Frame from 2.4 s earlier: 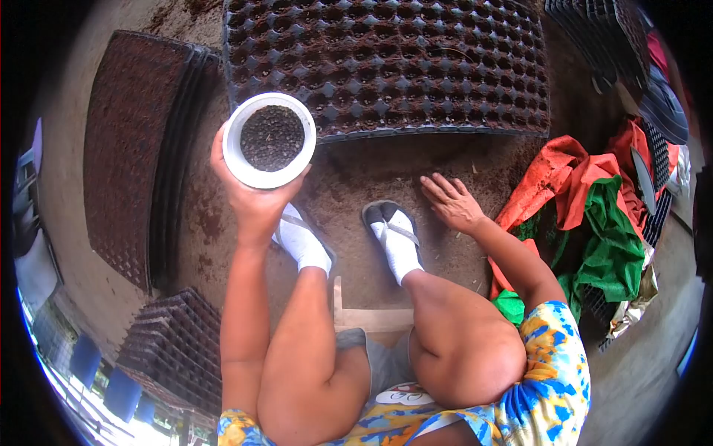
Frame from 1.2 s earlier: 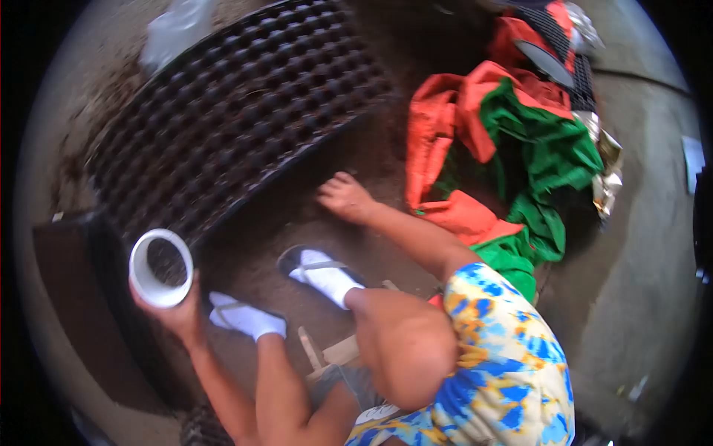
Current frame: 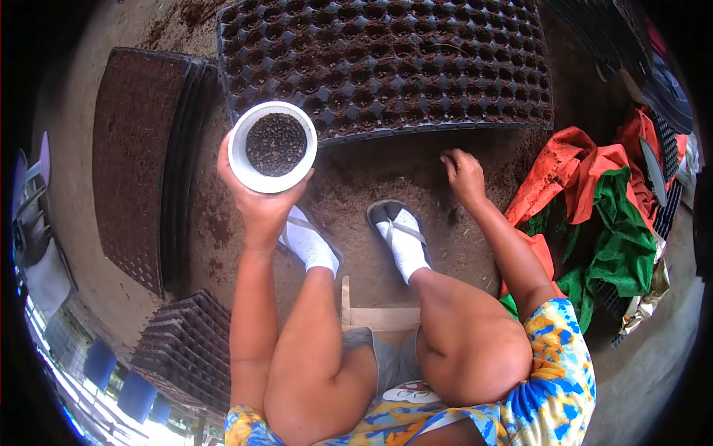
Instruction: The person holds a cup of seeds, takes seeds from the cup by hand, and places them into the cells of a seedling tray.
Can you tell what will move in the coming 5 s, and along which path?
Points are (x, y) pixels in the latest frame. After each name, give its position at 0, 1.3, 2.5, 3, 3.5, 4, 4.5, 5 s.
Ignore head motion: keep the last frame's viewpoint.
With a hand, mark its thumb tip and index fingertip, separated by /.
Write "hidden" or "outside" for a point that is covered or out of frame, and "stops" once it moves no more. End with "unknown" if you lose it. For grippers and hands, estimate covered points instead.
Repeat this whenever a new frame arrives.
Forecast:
white plastic cup of seeds: (273, 147) (283, 147) (306, 146) (360, 157) (412, 155) (399, 152) (374, 149) (378, 150)
black seedling tray with dimpled soil cells: (384, 61) (384, 61) (395, 55) (391, 85) stops
left hand: (309, 173)/(231, 131) (317, 173)/(241, 128) (339, 177)/(266, 122) (379, 191)/(325, 122) (413, 189)/(411, 127) (407, 181)/(377, 114) (387, 180)/(346, 113) (390, 182)/(351, 114)
right hand: (444, 157)/(447, 158) (406, 165)/(415, 164) (439, 116)/(436, 112) (403, 172)/(395, 172) (401, 173)/(398, 156) (464, 132)/(461, 125) (467, 103)/(463, 94) (466, 102)/(461, 94)

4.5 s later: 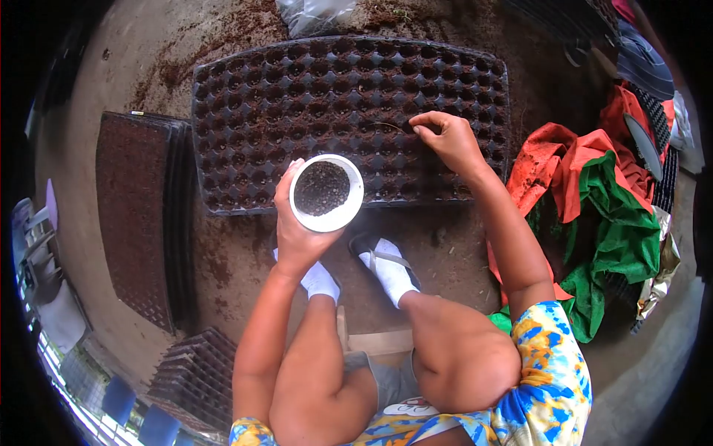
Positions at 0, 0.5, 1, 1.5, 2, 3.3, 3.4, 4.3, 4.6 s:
white plastic cup of seeds: (326, 193) (330, 194) (364, 184) (345, 187) (338, 189) (349, 184) (349, 184) (348, 176) (342, 176)
left hand: (346, 217)/(294, 166) (349, 219)/(297, 167) (382, 219)/(350, 161) (360, 213)/(314, 157) (356, 215)/(306, 159) (363, 212)/(320, 153) (364, 211)/(319, 154) (364, 204)/(319, 146) (358, 204)/(312, 146)
right hand: (418, 129)/(413, 120) (417, 128)/(412, 121) (359, 200)/(347, 189) (415, 108)/(415, 104) (415, 108)/(414, 102) (401, 85)/(400, 78) (413, 70)/(412, 63) (379, 95)/(375, 88) (414, 44)/(413, 42)

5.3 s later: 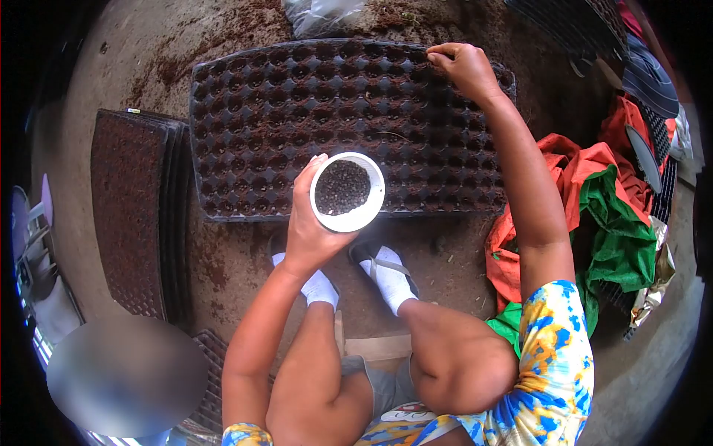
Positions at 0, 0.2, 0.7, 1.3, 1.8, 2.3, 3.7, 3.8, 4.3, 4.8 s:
white plastic cup of seeds: (346, 192) (352, 190) (366, 186) (351, 189) (353, 191) (371, 187) (376, 191) (370, 195) stops
right hand: (427, 56)/(428, 50) (440, 59)/(440, 52) (358, 202)/(351, 195) (417, 49)/(416, 46) (446, 67)/(444, 60) (364, 203)/(354, 188) (371, 203)/(369, 194) (374, 210)/(367, 198) (450, 98)/(449, 93) (373, 197)/(367, 186)

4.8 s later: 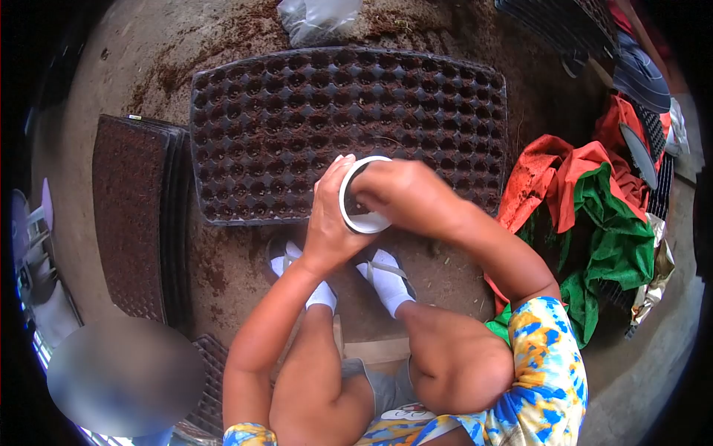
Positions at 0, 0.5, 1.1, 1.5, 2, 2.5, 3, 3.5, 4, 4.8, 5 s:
white plastic cup of seeds: (363, 195) (361, 195) (359, 195) (359, 195) (378, 199) (372, 200) (365, 201) stops
right hand: (367, 199)/(360, 188) (438, 127)/(434, 119) (434, 124)/(435, 122) (434, 135)/(434, 133) (374, 216)/(365, 202) (437, 146)/(433, 138) (438, 147)/(435, 137) (438, 145)/(437, 140) (436, 143)/(435, 137) (438, 164)/(437, 157) (438, 165)/(437, 161)

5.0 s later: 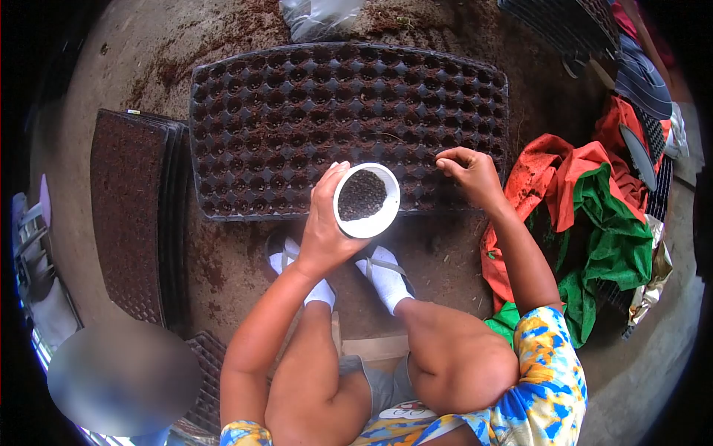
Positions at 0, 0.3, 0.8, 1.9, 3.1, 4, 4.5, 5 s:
white plastic cup of seeds: (366, 201) (366, 201) (367, 203) (386, 219) (381, 212) (383, 216) (374, 210) (372, 207)
right hand: (439, 162)/(438, 158) (435, 180)/(436, 174) (435, 192)/(432, 178) (424, 208)/(422, 200) (432, 218)/(432, 210) (402, 231)/(393, 219) (449, 186)/(448, 178) (452, 204)/(449, 196)

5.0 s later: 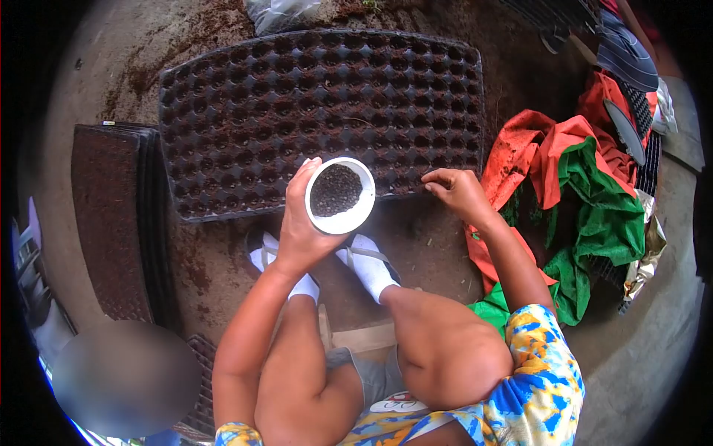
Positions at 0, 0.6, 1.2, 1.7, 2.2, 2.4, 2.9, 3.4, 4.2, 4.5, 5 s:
white plastic cup of seeds: (340, 195) (341, 199) (367, 213) (374, 216) (336, 213) (346, 208) (359, 207) (354, 202) (353, 201) (350, 201) (366, 203)
left hand: (354, 222)/(312, 163) (354, 224)/(314, 165) (370, 234)/(355, 183) (374, 243)/(367, 193) (355, 241)/(304, 181) (360, 235)/(321, 177) (371, 231)/(348, 175) (362, 225)/(333, 169) (362, 227)/(331, 170) (359, 228)/(327, 169) (371, 227)/(350, 171)
right hand: (428, 186)/(425, 178) (431, 168)/(428, 157) (390, 224)/(383, 212) (367, 232)/(356, 214) (421, 190)/(423, 182) (419, 189)/(418, 180) (368, 213)/(358, 198) (432, 154)/(433, 146) (414, 159)/(413, 149) (431, 148)/(429, 138) (392, 194)/(384, 186)

